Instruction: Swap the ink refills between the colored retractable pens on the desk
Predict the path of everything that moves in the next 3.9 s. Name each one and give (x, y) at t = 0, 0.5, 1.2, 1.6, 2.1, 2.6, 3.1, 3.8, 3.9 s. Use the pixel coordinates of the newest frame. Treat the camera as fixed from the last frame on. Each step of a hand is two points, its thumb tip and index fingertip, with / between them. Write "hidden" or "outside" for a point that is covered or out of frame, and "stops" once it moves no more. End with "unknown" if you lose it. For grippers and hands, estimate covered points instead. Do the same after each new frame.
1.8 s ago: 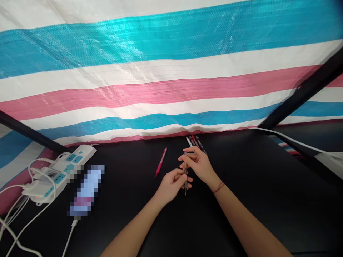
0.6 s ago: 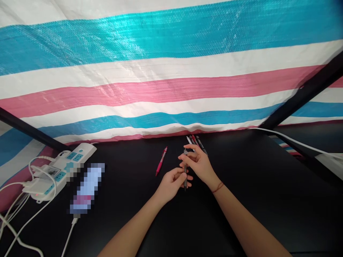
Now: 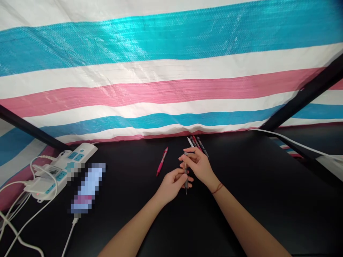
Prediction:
black retractable pen: (186, 173) (168, 153) (205, 146) stops
pink-red retractable pen: (162, 161) (162, 161) (163, 159) (175, 159) (176, 155) (178, 156) (176, 157) (170, 158) (170, 158)
left hand: (190, 174)/(190, 175) (172, 161)/(171, 158) (164, 164)/(161, 157) (166, 162)/(169, 160) (164, 158)/(165, 155) (166, 161)/(169, 157) (165, 162)/(167, 158) (158, 153)/(158, 149) (157, 153)/(158, 149)
right hand: (182, 156)/(184, 152) (174, 166)/(171, 163) (209, 151)/(209, 155) (193, 150)/(193, 157) (188, 149)/(187, 160) (187, 149)/(189, 161) (188, 152)/(192, 161) (180, 159)/(187, 167) (179, 159)/(187, 168)

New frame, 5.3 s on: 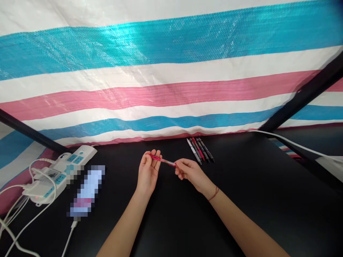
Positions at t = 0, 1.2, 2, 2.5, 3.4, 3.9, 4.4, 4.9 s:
pink-red retractable pen: (165, 161) (169, 159) (169, 157) (169, 156) (166, 155) (171, 156) stops
left hand: (149, 152)/(149, 153) (154, 154)/(153, 154) (153, 156)/(154, 154) (152, 156)/(153, 154) (149, 155)/(150, 153) (152, 155)/(153, 153) (156, 156)/(157, 153) (156, 156)/(156, 154)
right hand: (175, 161)/(176, 167) (180, 156)/(181, 163) (181, 158)/(182, 159) (181, 158)/(183, 157) (195, 151)/(194, 153) (190, 151)/(189, 152) (186, 154)/(185, 152) (184, 156)/(183, 154)

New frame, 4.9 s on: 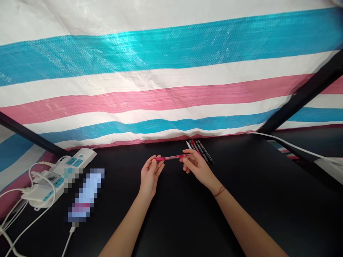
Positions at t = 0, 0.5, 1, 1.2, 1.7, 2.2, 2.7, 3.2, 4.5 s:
pink-red retractable pen: (170, 158) (171, 159) (171, 159) (170, 159) (169, 159) (170, 159) (168, 160) (175, 159) (182, 173)
left hand: (155, 159)/(156, 157) (156, 158)/(156, 157) (156, 158)/(156, 157) (156, 158)/(155, 157) (157, 158)/(155, 158) (154, 157)/(154, 157) (154, 156)/(155, 157) (165, 160)/(164, 161) (186, 179)/(185, 178)
right hand: (183, 159)/(182, 156) (184, 158)/(184, 163) (183, 161)/(183, 160) (184, 161)/(183, 161) (183, 162)/(182, 158) (182, 163)/(178, 160) (181, 161)/(178, 163) (188, 154)/(186, 154) (181, 162)/(181, 154)

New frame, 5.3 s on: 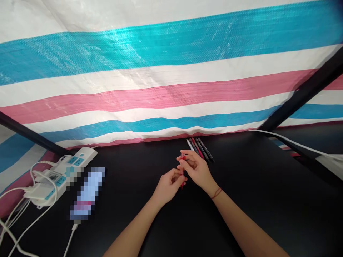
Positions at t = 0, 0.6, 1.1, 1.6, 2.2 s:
pink-red retractable pen: (182, 172) (183, 172) (183, 172) (167, 157) (210, 147)
left hand: (185, 177)/(185, 178) (187, 177)/(186, 178) (185, 174)/(185, 175) (173, 164)/(173, 163) (172, 164)/(169, 159)
right hand: (181, 161)/(180, 153) (181, 160)/(182, 153) (182, 158)/(183, 152) (174, 169)/(171, 167) (216, 152)/(214, 153)

